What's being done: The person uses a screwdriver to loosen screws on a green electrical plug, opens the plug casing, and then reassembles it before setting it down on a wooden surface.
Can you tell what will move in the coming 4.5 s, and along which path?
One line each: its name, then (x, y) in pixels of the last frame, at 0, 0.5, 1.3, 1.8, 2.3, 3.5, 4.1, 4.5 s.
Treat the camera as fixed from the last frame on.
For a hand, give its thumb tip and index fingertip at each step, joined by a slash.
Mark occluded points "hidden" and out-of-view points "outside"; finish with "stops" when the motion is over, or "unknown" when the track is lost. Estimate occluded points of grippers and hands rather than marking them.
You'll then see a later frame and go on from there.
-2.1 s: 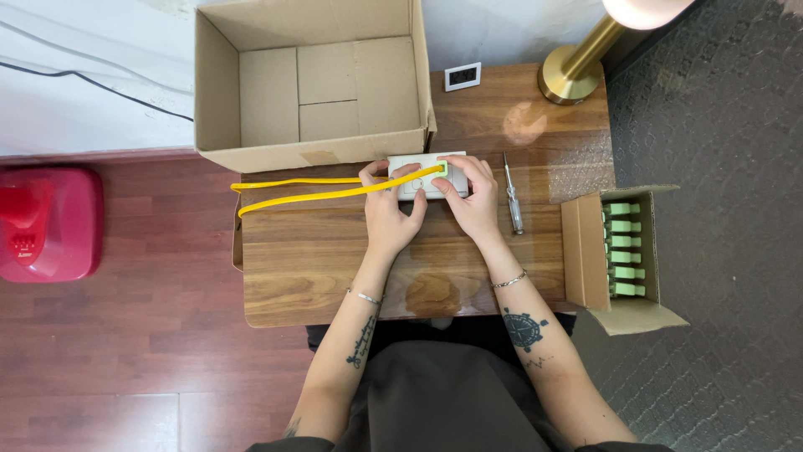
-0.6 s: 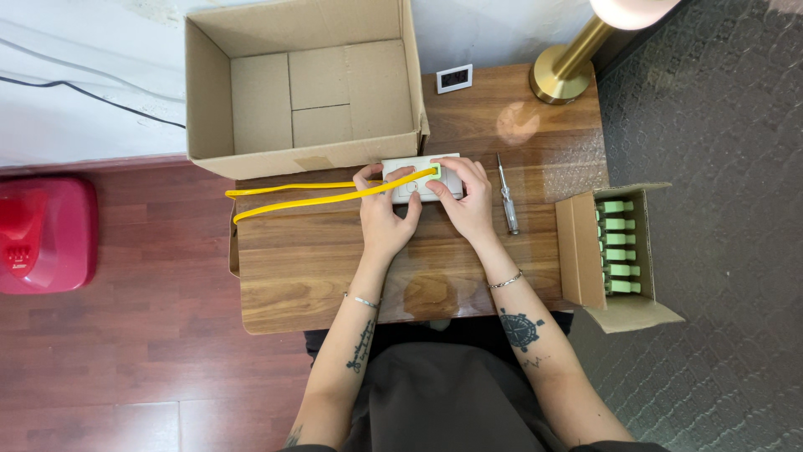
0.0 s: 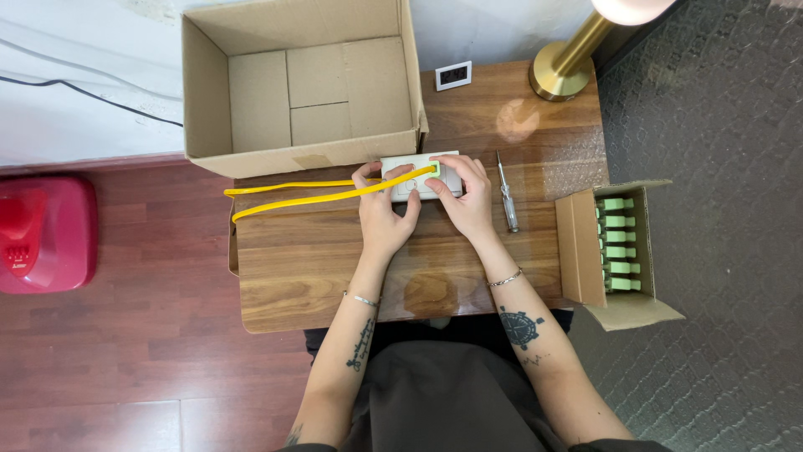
left hand: (417, 192)/(410, 166) (418, 193)/(411, 166) (418, 193)/(411, 167) (417, 193)/(412, 166) (417, 193)/(414, 167) (411, 180)/(392, 163) (413, 180)/(397, 163) (417, 180)/(401, 166)

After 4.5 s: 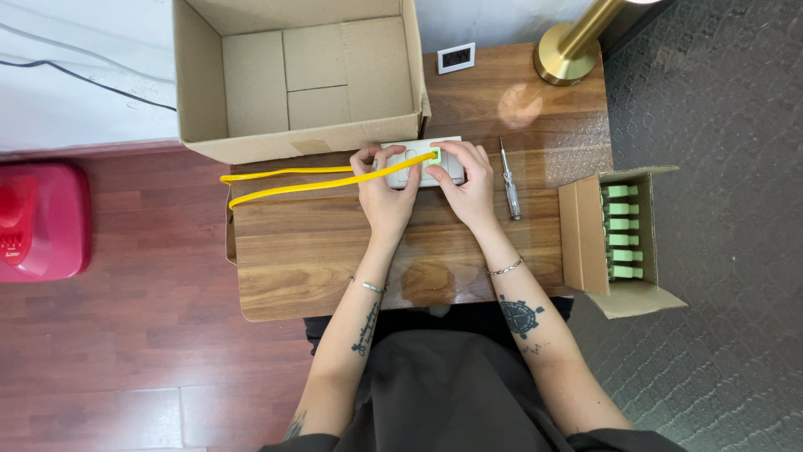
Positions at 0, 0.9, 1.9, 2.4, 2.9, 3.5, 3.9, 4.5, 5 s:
green plug body (base half): (435, 156) (435, 156) (436, 156) (436, 160) (450, 196) (451, 219) stops
green plug cover: hidden hidden hidden hidden (451, 194) (451, 217) stops
clear-handled screwdriver: (509, 181) (509, 181) (509, 181) (509, 181) (509, 181) (509, 181) (510, 179) (505, 194) (478, 199)
yellow cable: (320, 185) (320, 185) (320, 185) (323, 189) (330, 210) (326, 219) stops
left hand: (419, 166)/(402, 151) (426, 175)/(413, 148) (427, 176)/(413, 148) (429, 177)/(415, 148) (443, 237)/(445, 233) (450, 228)/(450, 208) stops
right hand: (426, 165)/(434, 144) (424, 168)/(431, 141) (429, 166)/(434, 146) (428, 171)/(432, 148) (443, 206)/(454, 179) (466, 222)/(466, 203) (501, 198)/(524, 194) (494, 194)/(508, 192) (466, 194)/(488, 193)

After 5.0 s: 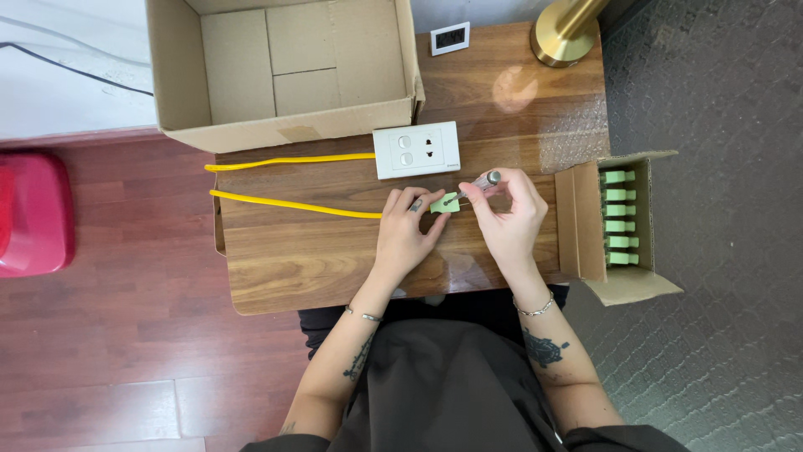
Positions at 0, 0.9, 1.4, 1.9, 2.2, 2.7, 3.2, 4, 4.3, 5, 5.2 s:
clear-handled screwdriver: (474, 187) (459, 191) (462, 191) (451, 192) stops
right hand: (461, 182)/(484, 181) (452, 188)/(453, 188) (456, 189)/(462, 184) (451, 199)/(438, 174) (433, 209)/(444, 193) (440, 210)/(444, 187) (458, 198)/(440, 189) (465, 189)/(441, 179) (442, 205)/(451, 191) (441, 212)/(443, 183) (444, 203)/(446, 186)

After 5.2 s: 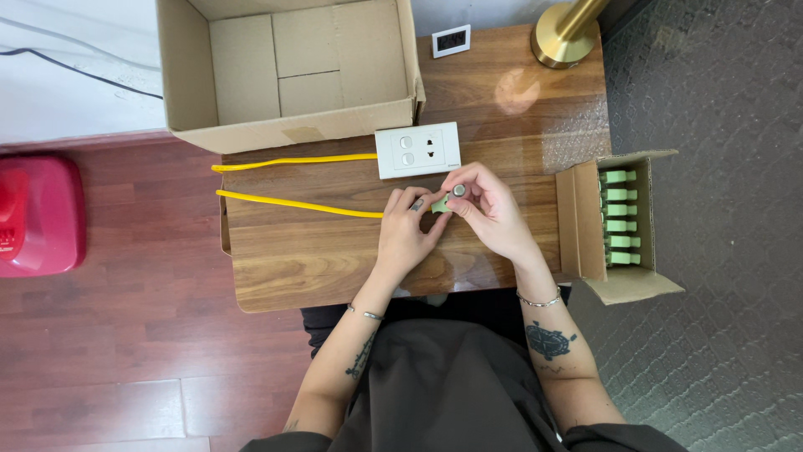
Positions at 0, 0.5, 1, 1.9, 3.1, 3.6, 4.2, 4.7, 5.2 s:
green plug cover: (442, 203) (446, 202) (447, 201) (448, 203) (445, 217) (462, 193) (454, 199) (465, 187) (466, 186)
clear-handled screwdriver: (455, 193) (456, 191) (515, 161) (506, 162) stops
brass plug prong: hidden hidden (464, 195) (464, 196) hidden hidden hidden (461, 212) (461, 211)
brass plug prong: hidden hidden (465, 202) (465, 205) (465, 221) stops
left hand: (446, 215)/(443, 197) (446, 215)/(444, 195) (445, 216)/(442, 193) (446, 217)/(442, 197) (423, 224)/(427, 219) stops
right hand: (445, 200)/(446, 184) (455, 192)/(449, 176) (513, 171)/(524, 171) (475, 201)/(470, 192) (448, 228)/(451, 206) (467, 200)/(469, 183) (464, 205)/(460, 205) (477, 195)/(473, 193) (470, 209)/(466, 210)

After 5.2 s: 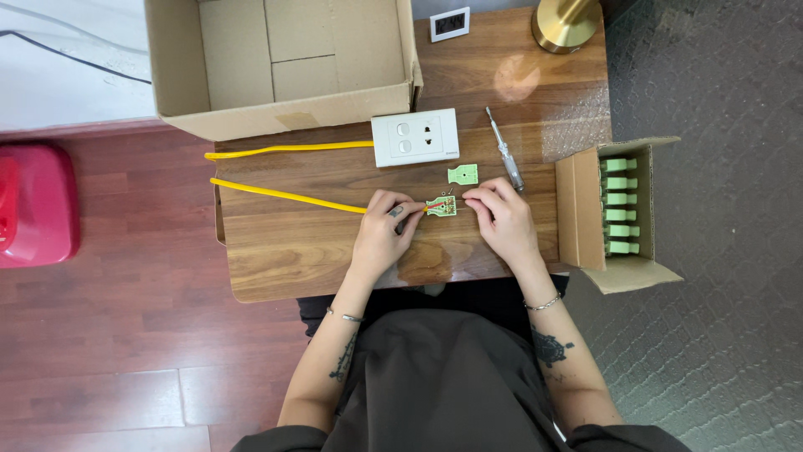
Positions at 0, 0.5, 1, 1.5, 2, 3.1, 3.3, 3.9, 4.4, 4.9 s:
left hand: (419, 212)/(424, 209) (420, 213)/(423, 209) (420, 213)/(423, 209) (419, 212)/(422, 209) (419, 212)/(423, 209) (414, 214)/(424, 208) (412, 213)/(419, 206) (407, 188)/(409, 188) (409, 174)/(410, 172) (401, 179)/(400, 175)
right hand: (468, 197)/(464, 198) (464, 197)/(464, 200) (474, 191)/(475, 191) (460, 211)/(460, 208) (468, 201)/(466, 202) (451, 212)/(452, 196) stops

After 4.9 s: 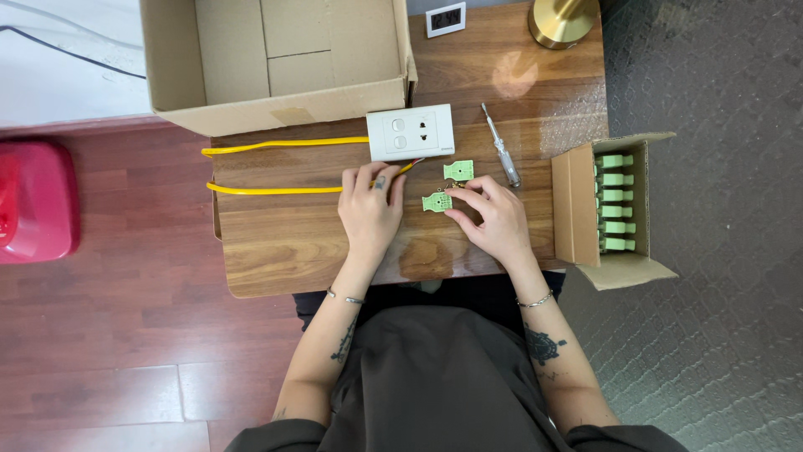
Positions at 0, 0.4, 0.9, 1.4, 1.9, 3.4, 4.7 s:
brass plug prong: hidden (458, 189) (459, 188) (457, 198) (450, 205) stops
left hand: (397, 175)/(395, 171) (436, 211)/(432, 191) stops
right hand: (448, 210)/(449, 193) (455, 202)/(459, 186) (467, 191)/(466, 192) (462, 198)/(462, 199) (458, 203)/(458, 203) (459, 195)/(461, 196) (466, 178)/(462, 168)

